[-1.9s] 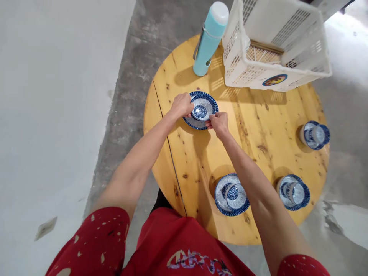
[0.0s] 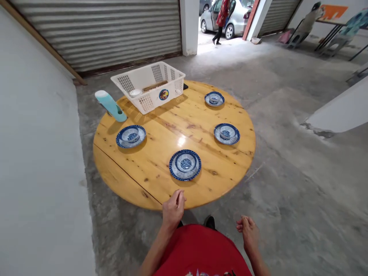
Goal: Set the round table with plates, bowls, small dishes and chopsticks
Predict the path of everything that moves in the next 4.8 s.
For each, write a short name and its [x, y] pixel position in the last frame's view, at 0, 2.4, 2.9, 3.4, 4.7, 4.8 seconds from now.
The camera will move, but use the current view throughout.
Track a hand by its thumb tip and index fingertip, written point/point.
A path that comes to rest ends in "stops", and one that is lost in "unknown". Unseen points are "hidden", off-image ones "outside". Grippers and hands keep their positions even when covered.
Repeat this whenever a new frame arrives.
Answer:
left hand: [183, 194]/[186, 193] [284, 113]/[280, 117] [262, 93]/[262, 96] [241, 91]/[240, 94] [196, 69]/[195, 70] [193, 67]/[192, 69]
right hand: [242, 217]/[242, 221] [306, 129]/[304, 130] unknown

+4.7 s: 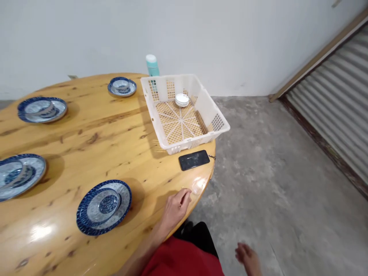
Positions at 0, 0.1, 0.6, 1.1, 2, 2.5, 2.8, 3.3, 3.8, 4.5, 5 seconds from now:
stack of small white dishes: [182, 100] [182, 100] [182, 100] [182, 100] [176, 108] [177, 115] [178, 114] [180, 112] [172, 242] outside outside
left hand: [187, 194]/[192, 195] [187, 185]/[191, 185] [168, 167]/[170, 167] [173, 155]/[173, 155] [170, 113]/[170, 115] unknown
right hand: [240, 234]/[240, 237] [246, 214]/[245, 216] [205, 105]/[205, 105] [185, 100]/[189, 99] [179, 110]/[176, 107] [181, 117]/[177, 115] [182, 116]/[177, 113] [186, 113]/[177, 102] [179, 229]/[165, 218] outside outside

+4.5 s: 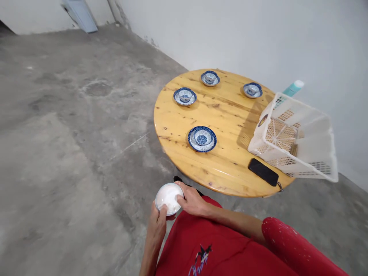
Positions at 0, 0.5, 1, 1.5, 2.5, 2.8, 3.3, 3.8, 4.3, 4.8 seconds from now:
stack of small white dishes: [170, 199] [157, 153] [174, 124] [190, 103] [226, 102] stops
small white dish: hidden hidden hidden hidden hidden hidden [228, 95] [229, 94] [227, 109] [224, 156]
left hand: [166, 201]/[165, 201] [155, 154]/[153, 158] [170, 123]/[170, 125] [187, 101]/[186, 104] [222, 100]/[223, 103] [223, 101]/[223, 104] [224, 95]/[225, 98] [226, 92]/[226, 95] [220, 104]/[221, 108] [196, 118]/[196, 122]
right hand: [178, 197]/[172, 184] [164, 154]/[163, 146] [179, 128]/[182, 123] [190, 107]/[194, 109] [224, 106]/[228, 106] [225, 106]/[229, 107] [231, 106]/[232, 108] [233, 106]/[232, 106] [231, 120]/[230, 121] [227, 166]/[226, 166]

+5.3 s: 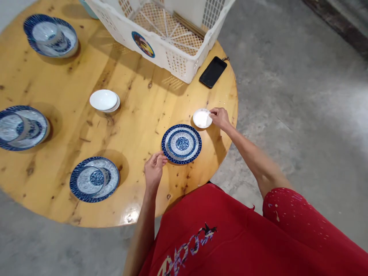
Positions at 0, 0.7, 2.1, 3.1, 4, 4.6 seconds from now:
left hand: [162, 155]/[164, 153] [162, 152]/[164, 151] [161, 160]/[162, 158] [130, 168]/[132, 161] [44, 191]/[61, 184] [37, 187]/[54, 180]
right hand: [212, 115]/[208, 115] [210, 118]/[207, 116] [212, 118]/[208, 117] [145, 115]/[148, 115] [117, 104]/[118, 109] [120, 98]/[125, 100]

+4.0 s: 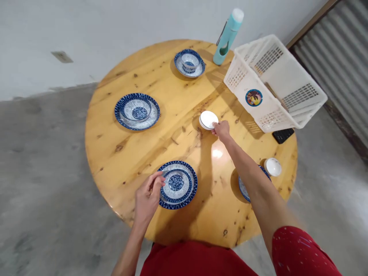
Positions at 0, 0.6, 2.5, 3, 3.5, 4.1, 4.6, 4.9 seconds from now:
small white dish: [209, 119] [216, 119] [211, 186] stops
left hand: [160, 177]/[163, 174] [155, 171]/[158, 168] [176, 186]/[179, 181] [146, 184]/[148, 181] [141, 177]/[144, 173] [142, 213]/[144, 204] outside/[123, 262] [113, 273]/[120, 254]
right hand: [213, 123]/[213, 127] [222, 122]/[221, 123] [217, 189]/[214, 187] [225, 200]/[223, 196] [213, 214]/[208, 211] [218, 243]/[212, 236] [200, 263]/[195, 254] [193, 265]/[188, 256]

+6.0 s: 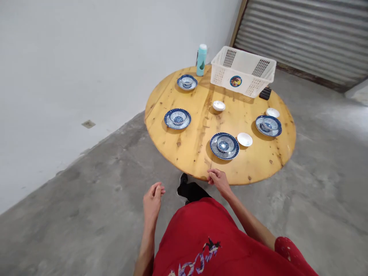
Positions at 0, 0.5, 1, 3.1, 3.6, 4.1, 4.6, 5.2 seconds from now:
small white dish: hidden hidden hidden [219, 106] [220, 107] [218, 108] [193, 132] [192, 131]
left hand: [161, 185]/[162, 184] [162, 140]/[163, 144] [163, 125]/[163, 129] [158, 108]/[159, 112] [157, 107]/[158, 111] [175, 102]/[177, 105] [185, 130]/[184, 134] [186, 131]/[184, 134]
right hand: [210, 173]/[207, 173] [187, 147]/[186, 149] [184, 134]/[183, 138] [221, 111]/[219, 115] [222, 109]/[223, 111] [220, 112]/[220, 113] [197, 134]/[197, 136] [196, 134]/[197, 136]

